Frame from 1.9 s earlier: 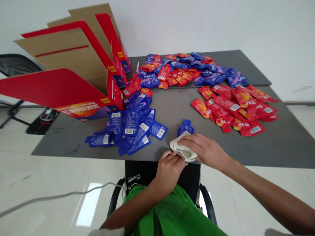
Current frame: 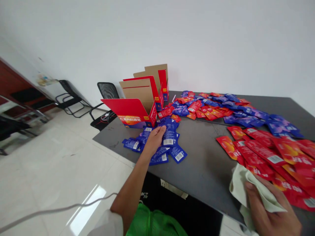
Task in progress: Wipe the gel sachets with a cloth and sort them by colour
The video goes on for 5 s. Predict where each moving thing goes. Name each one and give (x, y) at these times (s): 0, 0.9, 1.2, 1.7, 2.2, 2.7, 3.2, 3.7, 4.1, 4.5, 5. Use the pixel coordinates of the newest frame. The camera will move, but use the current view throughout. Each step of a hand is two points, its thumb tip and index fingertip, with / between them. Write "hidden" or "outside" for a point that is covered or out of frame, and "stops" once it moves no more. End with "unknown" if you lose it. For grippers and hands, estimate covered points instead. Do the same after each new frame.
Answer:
white cloth: (250, 192) (248, 191) (247, 191) (246, 191) (246, 190) (245, 189) (244, 192) (244, 191) (236, 189) (233, 189) (234, 187)
blue gel sachet: (169, 136) (168, 130) (168, 126) stops
left hand: (167, 125)/(166, 134) (162, 123)/(163, 131) (163, 120)/(163, 127) (165, 125)/(163, 125) (163, 121)/(162, 127) (162, 119)/(161, 124) (161, 118)/(159, 122) (162, 118)/(160, 120) (212, 127)/(207, 129) (203, 108)/(200, 105) unknown
right hand: (246, 186)/(253, 178) (242, 185)/(246, 177) (241, 184)/(246, 176) (242, 185)/(244, 177) (240, 184)/(244, 176) (240, 185)/(243, 176) (241, 184)/(242, 176) (240, 184)/(242, 175) (235, 184)/(234, 176) (234, 184)/(230, 174) (233, 182)/(230, 174)

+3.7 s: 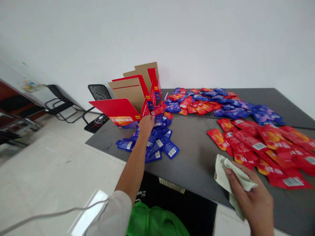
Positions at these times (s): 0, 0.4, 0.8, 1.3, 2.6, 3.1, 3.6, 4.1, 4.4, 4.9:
white cloth: (232, 178) (224, 178) (221, 177) (222, 176) (239, 174) (216, 165) (198, 148) (197, 157) (200, 157) (207, 146)
red gel sachet: (187, 102) (187, 102) (187, 102) hidden (198, 166) (195, 166) stops
left hand: (153, 116)/(153, 119) (202, 121)/(197, 123) (193, 104)/(191, 101) unknown
right hand: (227, 172)/(230, 164) (223, 173)/(222, 165) (221, 172)/(219, 164) (221, 171)/(219, 164) (238, 166)/(243, 161) (213, 166)/(213, 155) (201, 151)/(196, 142) (200, 160)/(194, 151) (203, 161)/(196, 148) (209, 150)/(205, 139)

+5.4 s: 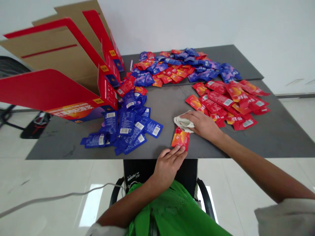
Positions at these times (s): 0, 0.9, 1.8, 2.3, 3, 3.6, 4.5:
white cloth: (184, 122) (196, 110) (226, 141) (220, 135) (202, 123) (214, 123) (233, 143)
red gel sachet: (181, 138) (181, 135) (191, 131) (190, 140) (189, 140) (189, 139) (191, 141)
left hand: (182, 158)/(187, 153) (188, 156)/(187, 151) (196, 131)/(198, 132) (186, 167)/(189, 155) (182, 163)/(189, 157) (189, 162)/(192, 151) (192, 158)/(190, 154)
right hand: (187, 125)/(180, 117) (197, 112)/(196, 101) (225, 138)/(230, 131) (217, 134)/(219, 125) (202, 127)/(199, 115) (213, 124)/(216, 113) (232, 138)/(235, 131)

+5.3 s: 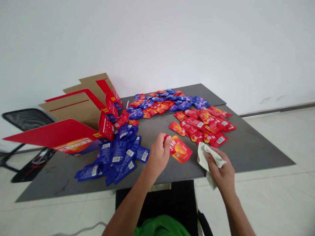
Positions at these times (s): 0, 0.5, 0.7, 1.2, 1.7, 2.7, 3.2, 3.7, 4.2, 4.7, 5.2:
white cloth: (209, 159) (208, 160) (208, 160) (208, 160) (208, 160) hidden hidden (209, 158) (209, 158) (209, 157) (202, 151)
red gel sachet: (179, 149) (188, 115) (190, 115) (195, 121) (190, 116) stops
red gel sachet: hidden hidden hidden hidden hidden (159, 109) (159, 109) (161, 109) (172, 124) (170, 158) (169, 158)
left hand: (169, 138)/(169, 141) (188, 109)/(185, 112) (190, 111)/(187, 112) (198, 119)/(198, 122) (199, 123)/(197, 129) (160, 113)/(157, 108) (165, 114)/(164, 109) (163, 108)/(163, 108) (166, 109)/(165, 116) (166, 146)/(163, 140) (176, 188)/(177, 177)

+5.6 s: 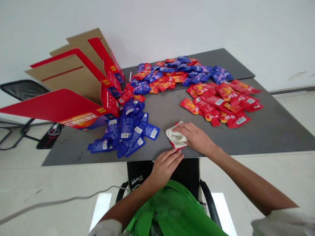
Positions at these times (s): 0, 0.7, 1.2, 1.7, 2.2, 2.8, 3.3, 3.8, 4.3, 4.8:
white cloth: (176, 135) (178, 126) (176, 138) (175, 145) (179, 132) (180, 124) (179, 116) (177, 128) (213, 128) (224, 138)
left hand: (179, 162)/(184, 156) (178, 161)/(184, 157) (178, 160)/(184, 157) (179, 160)/(184, 158) (179, 159)/(183, 157) (179, 159)/(184, 157) (179, 159)/(184, 157) (178, 160)/(184, 157) (186, 147)/(184, 139) (187, 144)/(180, 133)
right hand: (181, 137)/(172, 131) (183, 128)/(175, 121) (180, 139)/(170, 134) (180, 147)/(170, 142) (183, 133)/(175, 124) (184, 126)/(177, 115) (182, 117)/(177, 109) (181, 130)/(173, 123) (211, 127)/(214, 116) (222, 134)/(226, 127)

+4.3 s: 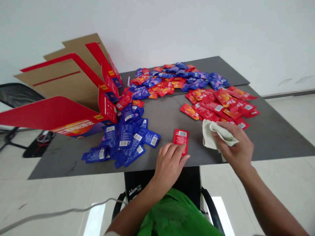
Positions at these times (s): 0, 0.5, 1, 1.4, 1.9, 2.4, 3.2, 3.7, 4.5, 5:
white cloth: (216, 136) (226, 146) (225, 145) (219, 145) (177, 146) (178, 157) (178, 149) (196, 130) (209, 141) (209, 141)
left hand: (189, 156)/(186, 146) (189, 151)/(181, 140) (175, 148)/(172, 134) (184, 169)/(183, 156) (183, 175)/(186, 170) (184, 171)/(184, 173) (182, 171)/(183, 176) (190, 166)/(186, 150) (189, 170)/(183, 153) (189, 169)/(185, 157)
right hand: (214, 135)/(217, 124) (224, 141)/(227, 134) (222, 140)/(225, 133) (216, 140)/(218, 132) (181, 147)/(171, 140) (184, 155)/(173, 150) (182, 149)/(171, 143) (197, 132)/(196, 120) (207, 138)/(208, 129) (207, 138)/(207, 130)

